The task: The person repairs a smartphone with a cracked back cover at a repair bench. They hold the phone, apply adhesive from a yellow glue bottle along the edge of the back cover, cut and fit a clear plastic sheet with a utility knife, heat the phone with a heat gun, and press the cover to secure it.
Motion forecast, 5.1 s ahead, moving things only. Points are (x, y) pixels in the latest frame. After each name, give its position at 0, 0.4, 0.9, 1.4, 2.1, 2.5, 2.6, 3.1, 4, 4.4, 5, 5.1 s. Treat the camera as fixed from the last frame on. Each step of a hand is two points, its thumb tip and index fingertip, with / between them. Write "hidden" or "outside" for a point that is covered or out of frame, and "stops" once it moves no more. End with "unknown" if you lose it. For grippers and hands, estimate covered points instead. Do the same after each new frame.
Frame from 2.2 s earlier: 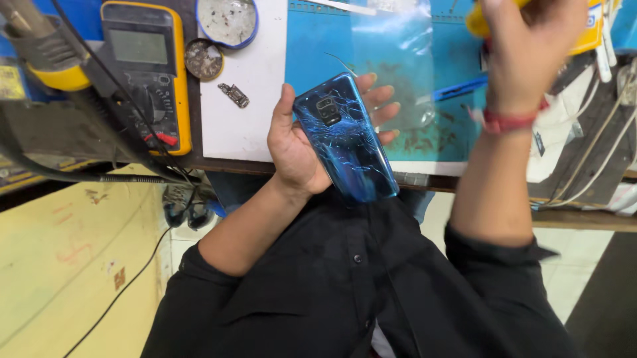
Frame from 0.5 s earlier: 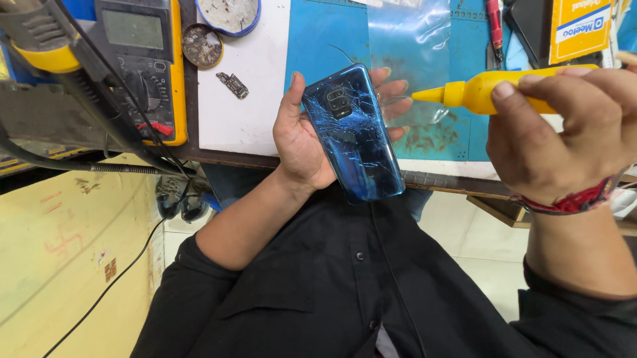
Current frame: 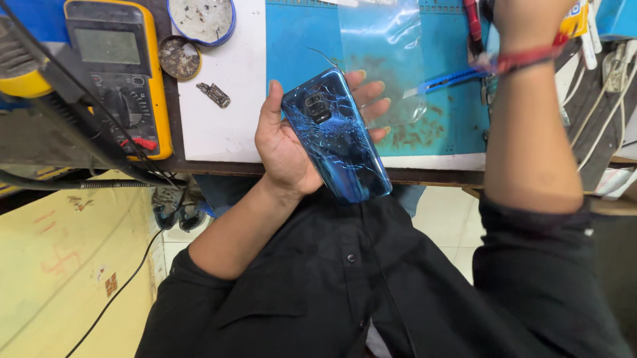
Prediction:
blue smartphone with cracked back: (336, 135) (332, 139) (342, 182) (341, 187) (342, 192) (342, 189) (340, 187) (345, 191) (347, 190) (337, 114) (326, 111) (326, 111)
clear plastic sheet: (383, 62) (381, 65) (392, 109) (424, 101) (438, 106) (437, 112) (429, 110) (435, 109) (428, 101) (393, 64) (388, 91) (388, 91)
left hand: (269, 83)/(356, 79) (271, 86)/(358, 83) (295, 120)/(365, 131) (298, 130)/(350, 139) (302, 137)/(350, 149) (301, 132)/(350, 138) (301, 131)/(348, 137) (305, 134)/(354, 140) (307, 133)/(357, 137) (310, 36)/(347, 46) (164, 232)/(125, 222) (146, 258)/(107, 257)

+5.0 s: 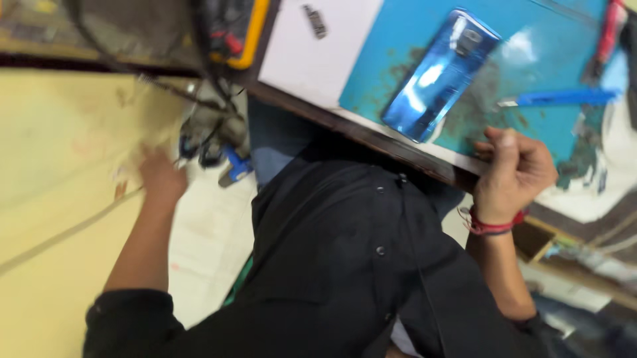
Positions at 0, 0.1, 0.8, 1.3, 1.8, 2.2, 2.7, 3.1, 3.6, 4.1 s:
blue heat gun: (236, 167) (236, 167) (220, 190) (199, 212) (407, 188) (517, 62) outside (526, 2) (536, 21) (533, 32)
left hand: (195, 160)/(164, 136) (167, 178)/(133, 163) (123, 256)/(133, 254) (232, 215)/(236, 199) (316, 171)/(311, 139) (404, 125)/(404, 81) (451, 112)/(466, 17) (383, 107)/(380, 92) (376, 53)/(375, 35) (378, 60)/(378, 43)
right hand: (510, 135)/(498, 144) (510, 144)/(499, 150) (384, 135)/(382, 130) (243, 201)/(268, 47) (371, 186)/(460, 85) (473, 81)/outside outside (520, 26)/outside (527, 45)/outside (531, 51)/outside

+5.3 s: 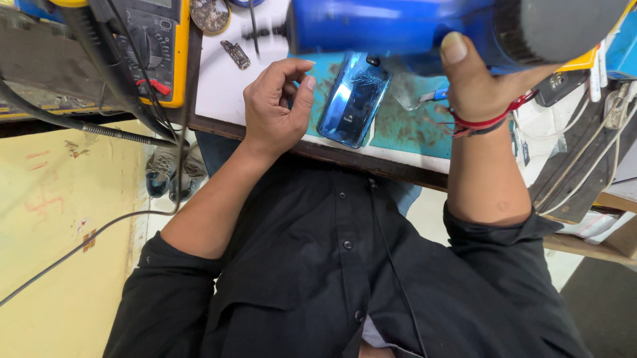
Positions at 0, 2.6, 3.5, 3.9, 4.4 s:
blue heat gun: (453, 28) (361, 26) (441, 31) (442, 31) (412, 145)
left hand: (311, 78)/(308, 65) (303, 74)/(301, 58) (302, 73)/(297, 55) (319, 88)/(318, 65) (332, 99)/(303, 44)
right hand: (452, 52)/outside (389, 13)/outside (467, 19)/outside (468, 13)/outside (375, 69)/(474, 33)

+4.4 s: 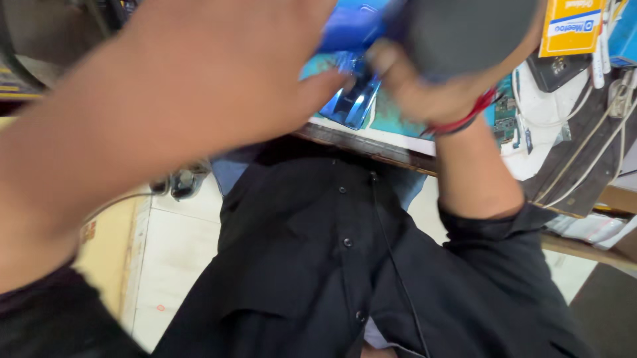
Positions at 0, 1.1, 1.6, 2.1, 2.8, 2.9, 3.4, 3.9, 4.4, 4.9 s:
blue smartphone with cracked back: (353, 94) (353, 94) (387, 82) (386, 93) (346, 105) (347, 119) (347, 153) (348, 161) stops
clear plastic sheet: (417, 79) (417, 79) (458, 57) (443, 39) (411, 50) (412, 55) (451, 80) (469, 83) (490, 94) (467, 92)
blue heat gun: hidden (223, 202) (226, 192) (208, 175) (242, 136) stops
left hand: (335, 77)/(308, 23) (239, 209)/(235, 219) (222, 207)/(224, 220) (214, 184)/(201, 181) (299, 75)/(373, 95) (307, 84)/(374, 107) (313, 116)/(376, 147) (314, 125)/(377, 153) (312, 128)/(375, 156) (310, 129)/(376, 157)
right hand: (378, 57)/(473, 12) (368, 140)/(376, 126) (340, 123)/(416, 76) (365, 146)/(415, 112) (400, 125)/(428, 95) (423, 114)/(417, 93) (399, 134)/(389, 129) (404, 131)/(391, 130) (404, 127)/(394, 125) (400, 146)/(394, 147)

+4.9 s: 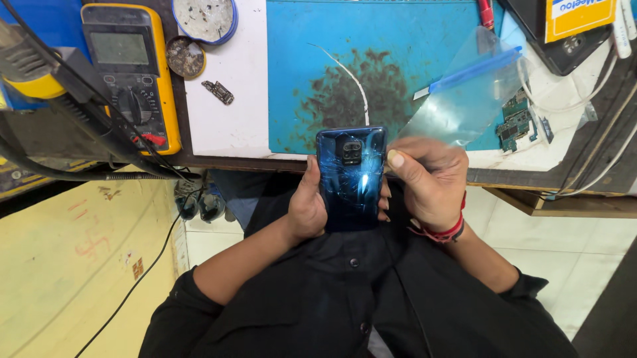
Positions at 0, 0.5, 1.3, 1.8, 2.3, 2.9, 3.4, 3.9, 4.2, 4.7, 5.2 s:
clear plastic sheet: (460, 95) (464, 88) (459, 72) (445, 86) (456, 99) (462, 92) (472, 84) (482, 98) (472, 107) (492, 98) (493, 95)
left hand: (304, 155)/(378, 166) (310, 158)/(379, 169) (305, 156)/(380, 168) (298, 152)/(375, 162) (304, 159)/(368, 163) (309, 157)/(353, 156) (316, 165)/(352, 158) (302, 160)/(379, 170) (314, 162)/(359, 162) (324, 180)/(343, 159) (321, 172)/(365, 170)
right hand: (399, 158)/(393, 159) (409, 144)/(396, 145) (399, 141)/(393, 140) (384, 154)/(377, 154) (398, 147)/(385, 152) (399, 145)/(388, 156) (406, 133)/(386, 138) (396, 152)/(394, 153) (395, 146)/(384, 147) (406, 136)/(386, 141) (404, 135)/(395, 137)

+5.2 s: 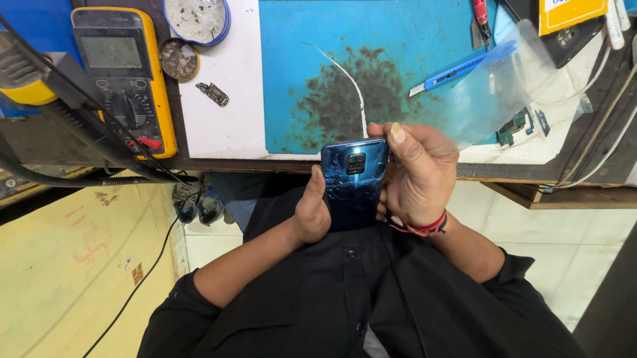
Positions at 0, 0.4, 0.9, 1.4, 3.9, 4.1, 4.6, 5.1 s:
blue smartphone with cracked back: (353, 183) (354, 182) (348, 181) (351, 177) (342, 156) (346, 157) (342, 160) (339, 163)
yellow squeeze bottle: hidden hidden hidden hidden outside (501, 2) (433, 76) (460, 51)
clear plastic sheet: (488, 89) (448, 67) (483, 92) (480, 76) (398, 61) (405, 44) (395, 53) (392, 53)
left hand: (318, 172)/(363, 169) (310, 159)/(383, 175) (304, 160)/(377, 173) (306, 156)/(378, 169) (280, 103)/(375, 101) (285, 99)/(383, 99) (282, 106)/(375, 105) (278, 111)/(370, 107)
right hand: (400, 132)/(391, 134) (404, 140)/(397, 140) (392, 157)/(388, 155) (391, 146)/(384, 146) outside (462, 12)/outside (409, 85)/(442, 57) (434, 61)/(461, 37)

